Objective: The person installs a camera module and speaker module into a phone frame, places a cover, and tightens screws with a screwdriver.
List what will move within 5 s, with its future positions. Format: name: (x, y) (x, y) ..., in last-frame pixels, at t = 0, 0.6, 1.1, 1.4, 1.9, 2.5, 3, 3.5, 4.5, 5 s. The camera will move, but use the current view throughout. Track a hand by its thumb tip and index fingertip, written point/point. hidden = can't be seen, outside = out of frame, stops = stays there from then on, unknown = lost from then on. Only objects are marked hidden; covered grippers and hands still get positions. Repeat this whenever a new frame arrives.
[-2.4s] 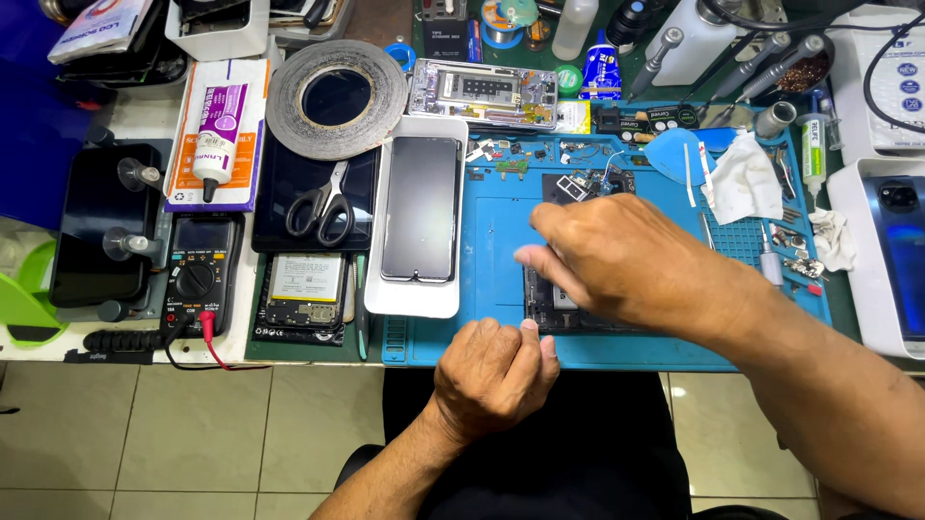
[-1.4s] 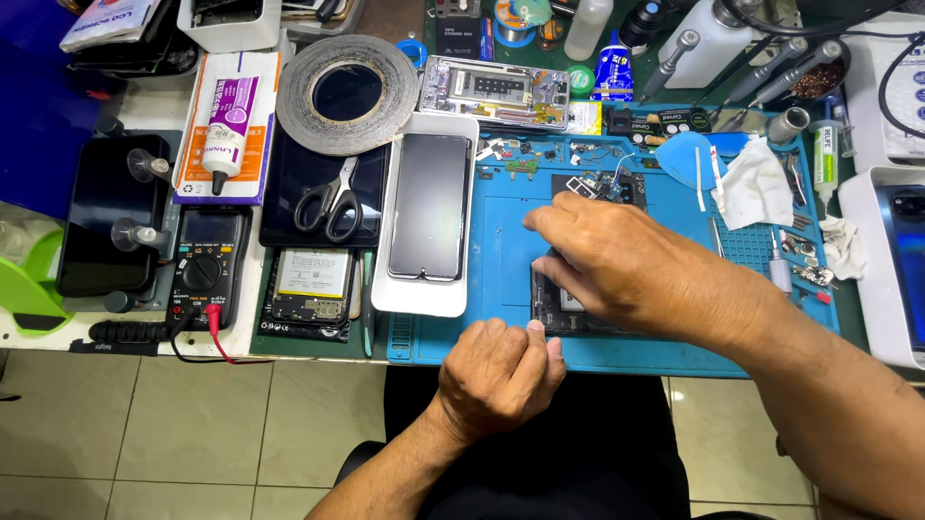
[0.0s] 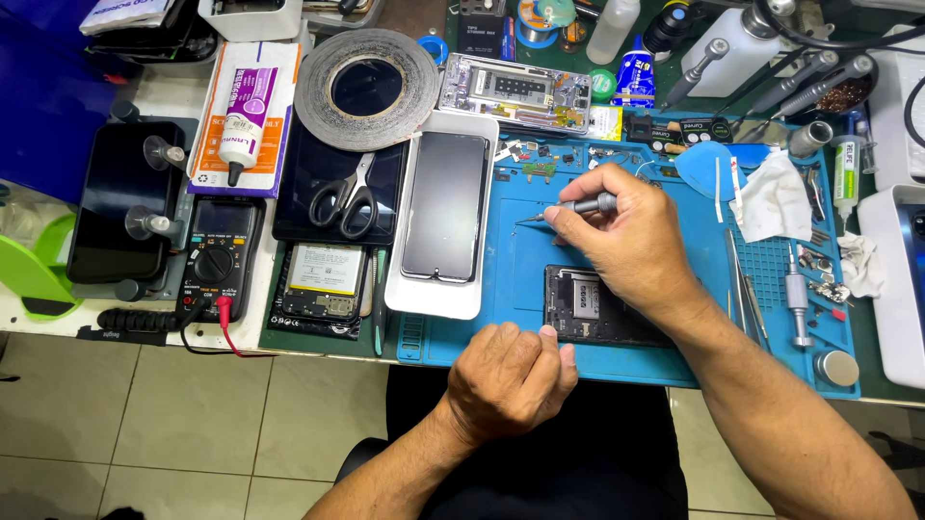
gray metal precision screwdriver: (575, 208) (647, 259) (643, 324) (625, 336) (623, 335) (624, 334) (625, 333) (623, 335) hidden hidden
right hand: (547, 210)/(562, 203) (622, 267)/(636, 245) (621, 328)/(639, 306) (607, 341)/(621, 321) (606, 343)/(618, 323) (605, 343)/(618, 323) (606, 340)/(618, 319) (604, 345)/(618, 323) (561, 337)/(576, 320) (569, 338)/(554, 293)

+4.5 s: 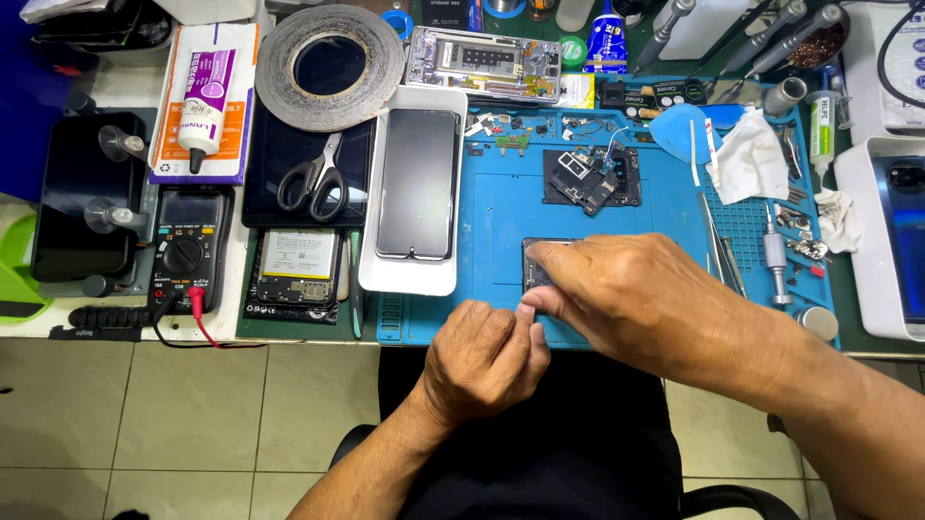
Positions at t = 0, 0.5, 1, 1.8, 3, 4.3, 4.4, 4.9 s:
gray metal precision screwdriver: hidden hidden hidden hidden (558, 194) (577, 206) (578, 205) (631, 247)
left hand: (538, 327)/(525, 318) (539, 324)/(526, 313) (537, 322)/(525, 319) (535, 323)/(519, 335) (535, 321)/(522, 310) (565, 269)/(507, 218) (563, 267)/(507, 217) (545, 279)/(504, 233)
right hand: (536, 306)/(551, 288) (545, 307)/(527, 262) (539, 312)/(528, 263) (534, 305)/(526, 276) (536, 201)/(544, 185) (552, 206)/(565, 199) (554, 206)/(566, 198) (610, 257)/(618, 238)

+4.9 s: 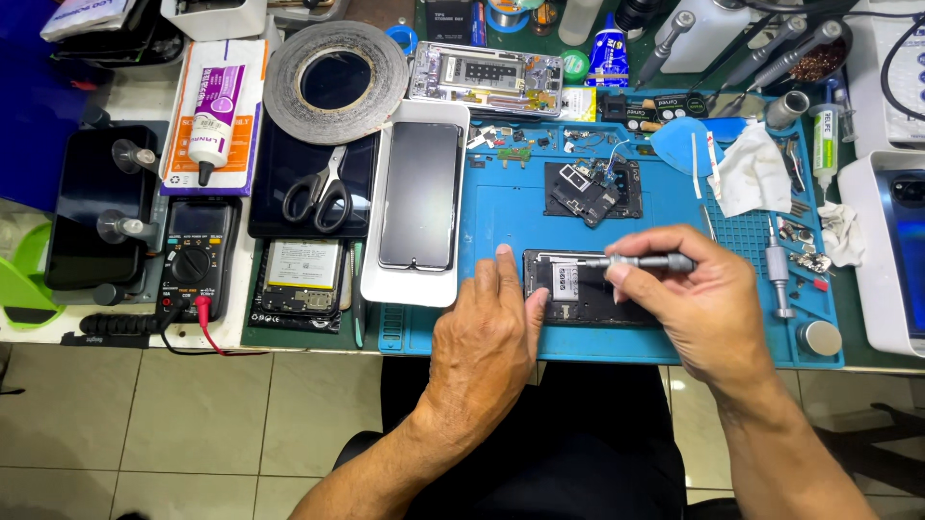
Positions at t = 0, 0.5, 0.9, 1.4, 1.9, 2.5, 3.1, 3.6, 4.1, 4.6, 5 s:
gray metal precision screwdriver: (630, 261) (630, 313) (628, 313) (628, 315) (611, 313) hidden hidden hidden hidden hidden hidden
left hand: (544, 292)/(504, 246) (539, 324)/(511, 267) (540, 323)/(511, 268) (540, 322)/(510, 269) (541, 323)/(510, 269) (539, 323)/(511, 267) (539, 321)/(512, 273) (540, 325)/(514, 273) (539, 325)/(515, 273) (549, 323)/(527, 273) (553, 326)/(518, 274)
right hand: (610, 271)/(617, 253) (617, 321)/(625, 299) (613, 322)/(620, 300) (615, 321)/(622, 302) (599, 321)/(600, 309) (569, 329)/(550, 293) (557, 310)/(575, 301) (566, 322)/(560, 297) (567, 322)/(554, 298) (564, 320)/(550, 296) (558, 317)/(555, 292)

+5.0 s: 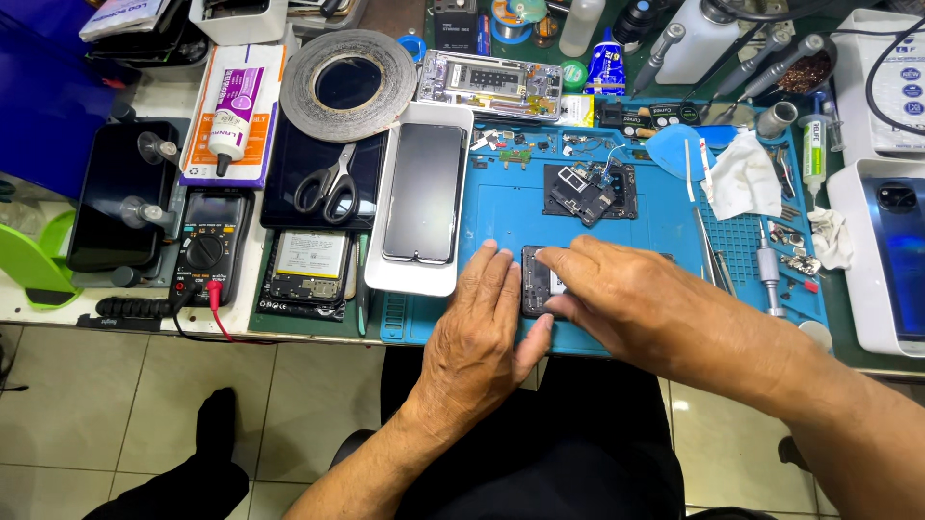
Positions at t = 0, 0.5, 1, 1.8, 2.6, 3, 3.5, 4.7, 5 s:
gray metal precision screwdriver: hidden (588, 243) (566, 211) (722, 268) (635, 282) (633, 281) (630, 280) (629, 280) (610, 279)
left hand: (550, 315)/(517, 264) (546, 316)/(517, 265) (546, 315)/(519, 265) (550, 306)/(545, 231) (541, 310)/(524, 226) stops
right hand: (554, 306)/(552, 282) (567, 259)/(563, 215) (549, 217)/(559, 198) (712, 257)/(732, 247) (618, 286)/(633, 257) (615, 285)/(631, 257) (614, 281)/(627, 259) (611, 282)/(626, 263) (598, 285)/(601, 265)

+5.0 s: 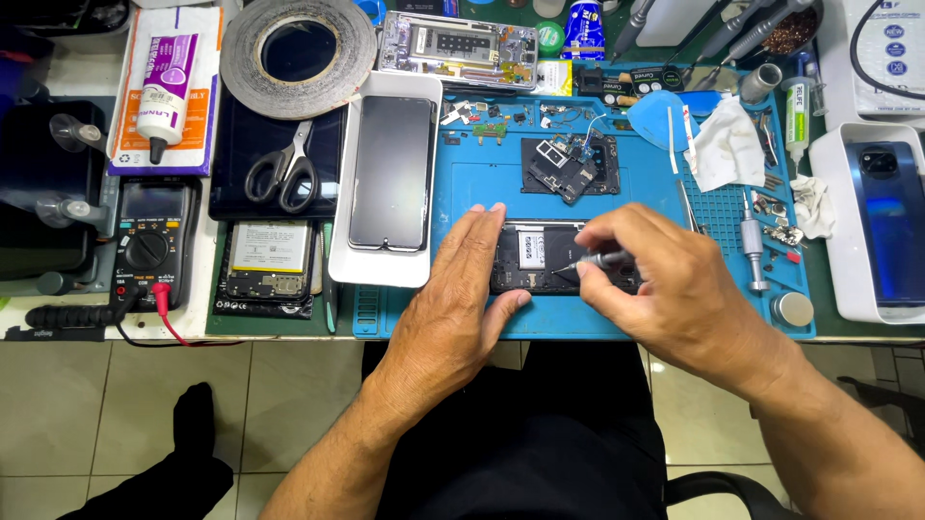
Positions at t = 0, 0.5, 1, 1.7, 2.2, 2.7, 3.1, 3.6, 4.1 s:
gray metal precision screwdriver: (596, 261) hidden hidden hidden (572, 254) (564, 259) (571, 263) (580, 267) (624, 256)
left hand: (523, 298)/(500, 208) (523, 299)/(498, 210) (522, 297)/(496, 209) (522, 296)/(496, 209) (520, 294)/(497, 208) (525, 295)/(501, 212) (528, 295)/(521, 222) (530, 296)/(522, 217) (529, 307)/(538, 228)
right hand: (583, 269)/(586, 248) (563, 276)/(541, 230) (559, 263)/(552, 232) (558, 269)/(547, 241) (554, 279)/(542, 219) (559, 278)/(524, 234) (571, 285)/(518, 230) (574, 281)/(522, 229) (604, 277)/(609, 160)

